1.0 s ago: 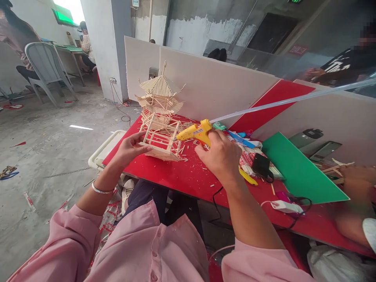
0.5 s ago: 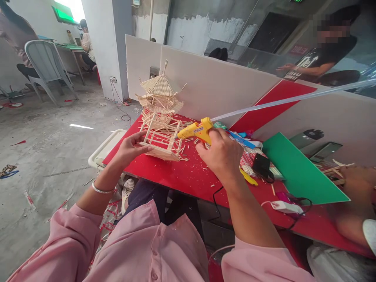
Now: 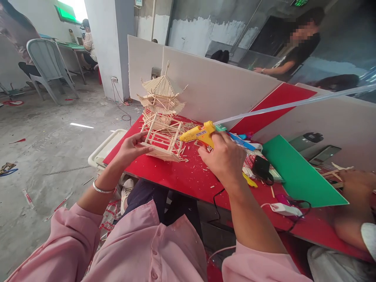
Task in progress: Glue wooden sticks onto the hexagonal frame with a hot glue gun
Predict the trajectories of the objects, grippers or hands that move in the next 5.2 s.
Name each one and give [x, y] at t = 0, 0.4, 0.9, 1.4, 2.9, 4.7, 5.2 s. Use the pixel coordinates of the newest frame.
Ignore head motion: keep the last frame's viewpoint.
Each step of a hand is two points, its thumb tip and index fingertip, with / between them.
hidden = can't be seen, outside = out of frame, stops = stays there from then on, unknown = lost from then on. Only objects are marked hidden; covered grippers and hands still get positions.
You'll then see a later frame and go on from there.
hexagonal wooden stick frame: [164, 139] [165, 140] [160, 141] [160, 141] [158, 141] hidden [174, 172]
yellow hot glue gun: [201, 133] [195, 126] [169, 119] [168, 120] [182, 117] [228, 112] [224, 118]
right hand: [206, 146]/[208, 136] [199, 139]/[201, 128] [178, 130]/[177, 120] [177, 131]/[175, 120] [176, 130]/[186, 122] [229, 126]/[233, 115] [224, 135]/[233, 114]

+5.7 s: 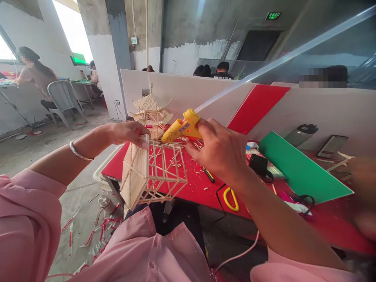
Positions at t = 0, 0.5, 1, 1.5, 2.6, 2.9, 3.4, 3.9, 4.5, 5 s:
hexagonal wooden stick frame: [153, 171] [151, 172] [151, 172] [151, 172] [148, 159] [144, 159] stops
yellow hot glue gun: [184, 127] [183, 128] [182, 129] [184, 129] [185, 135] [176, 139] [174, 141] stops
left hand: [149, 149]/[146, 147] [146, 140]/[142, 134] [147, 144]/[144, 138] [148, 149]/[143, 148] [137, 140]/[132, 140] [135, 142]/[128, 141] stops
right hand: [191, 138]/[193, 125] [192, 139]/[192, 127] [192, 139]/[190, 126] [193, 139]/[193, 125] [191, 145]/[193, 132] [184, 147]/[185, 135] [184, 147]/[181, 137] [184, 148]/[181, 138] [182, 147]/[180, 138] [181, 149]/[179, 138]

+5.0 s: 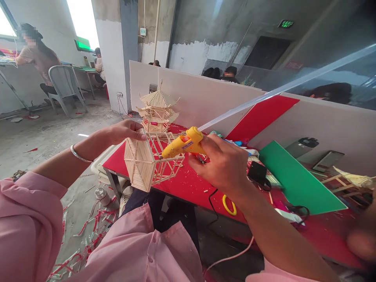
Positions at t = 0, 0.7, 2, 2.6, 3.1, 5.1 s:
hexagonal wooden stick frame: [153, 159] [153, 158] [156, 165] [157, 164] [158, 165] [146, 137]
yellow hot glue gun: [186, 143] [187, 144] [188, 138] [191, 137] [191, 138] [225, 184]
left hand: [147, 141]/[139, 139] [147, 140]/[139, 139] [145, 136]/[141, 138] [144, 136]/[143, 139] [144, 136]/[142, 139] [128, 132]/[124, 138]
right hand: [195, 151]/[194, 139] [200, 150]/[194, 140] [202, 145]/[197, 131] [202, 145]/[200, 136] [202, 147]/[199, 134] [228, 195]/[231, 189]

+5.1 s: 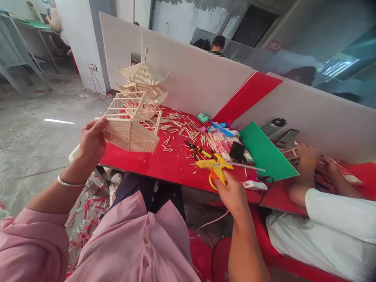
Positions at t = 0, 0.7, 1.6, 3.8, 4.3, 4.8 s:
hexagonal wooden stick frame: [132, 123] [137, 135] [141, 139] [102, 131] [101, 129] [114, 125]
yellow hot glue gun: [213, 166] [215, 169] [204, 154] stops
left hand: [106, 118]/[103, 125] [140, 158]/[131, 156] [143, 163]/[139, 159] [100, 147]/[96, 144] [100, 146]/[93, 137] [112, 141]/[105, 132]
right hand: [216, 177]/[217, 170] [219, 180]/[224, 176] [208, 165]/[215, 155] [136, 164]/[133, 151] [143, 135]/[148, 129] [120, 184]/[116, 171]

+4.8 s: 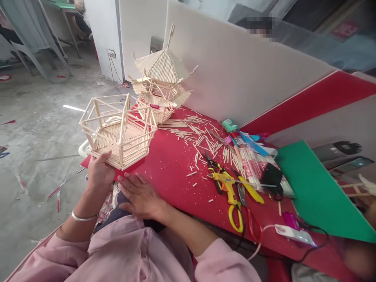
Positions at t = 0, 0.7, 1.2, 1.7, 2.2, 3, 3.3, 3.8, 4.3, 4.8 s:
hexagonal wooden stick frame: [119, 132] [140, 145] stops
short wooden stick: hidden hidden hidden hidden hidden hidden hidden [189, 158] [166, 173] [155, 177]
left hand: [114, 151]/[106, 140] [134, 180]/[137, 174] [118, 173]/[119, 163] [118, 174]/[120, 166] [124, 181]/[127, 177] [179, 170]/[179, 174] [177, 172]/[183, 165] [184, 165]/[184, 167] [168, 180]/[165, 188] [153, 179]/[151, 180]
right hand: [118, 206]/[116, 186] [176, 170]/[176, 160] [163, 178]/[158, 166] [162, 173]/[161, 172] [172, 168]/[167, 174] [195, 161]/[189, 159] [201, 151]/[199, 148] [185, 157]/[186, 160] [185, 145]/[187, 156] [162, 170]/[158, 176]

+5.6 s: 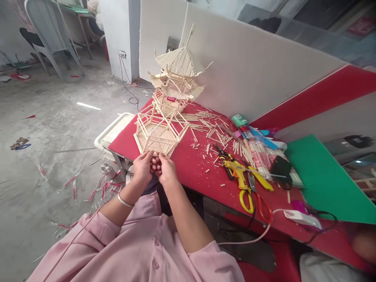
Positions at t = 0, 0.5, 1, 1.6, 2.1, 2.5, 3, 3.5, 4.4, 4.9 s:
short wooden stick: [156, 156] [189, 156] hidden hidden hidden hidden hidden hidden hidden hidden
longer wooden stick: hidden hidden hidden [205, 149] [155, 153] [155, 153] [155, 153] [167, 160] hidden hidden
left hand: [156, 149]/[153, 156] [179, 162]/[176, 163] [199, 151]/[196, 151] [185, 161]/[183, 163] [156, 149]/[154, 158] [156, 148]/[153, 157] [156, 148]/[153, 155] [151, 150]/[156, 160] [198, 167]/[195, 169] [201, 167]/[194, 170]
right hand: [158, 148]/[158, 154] [200, 145]/[191, 150] [208, 129]/[205, 129] [199, 148]/[196, 149] [158, 151]/[158, 159] [155, 148]/[158, 156] [157, 148]/[158, 156] [167, 156]/[166, 165] [267, 192]/[263, 188] [265, 183]/[265, 177]

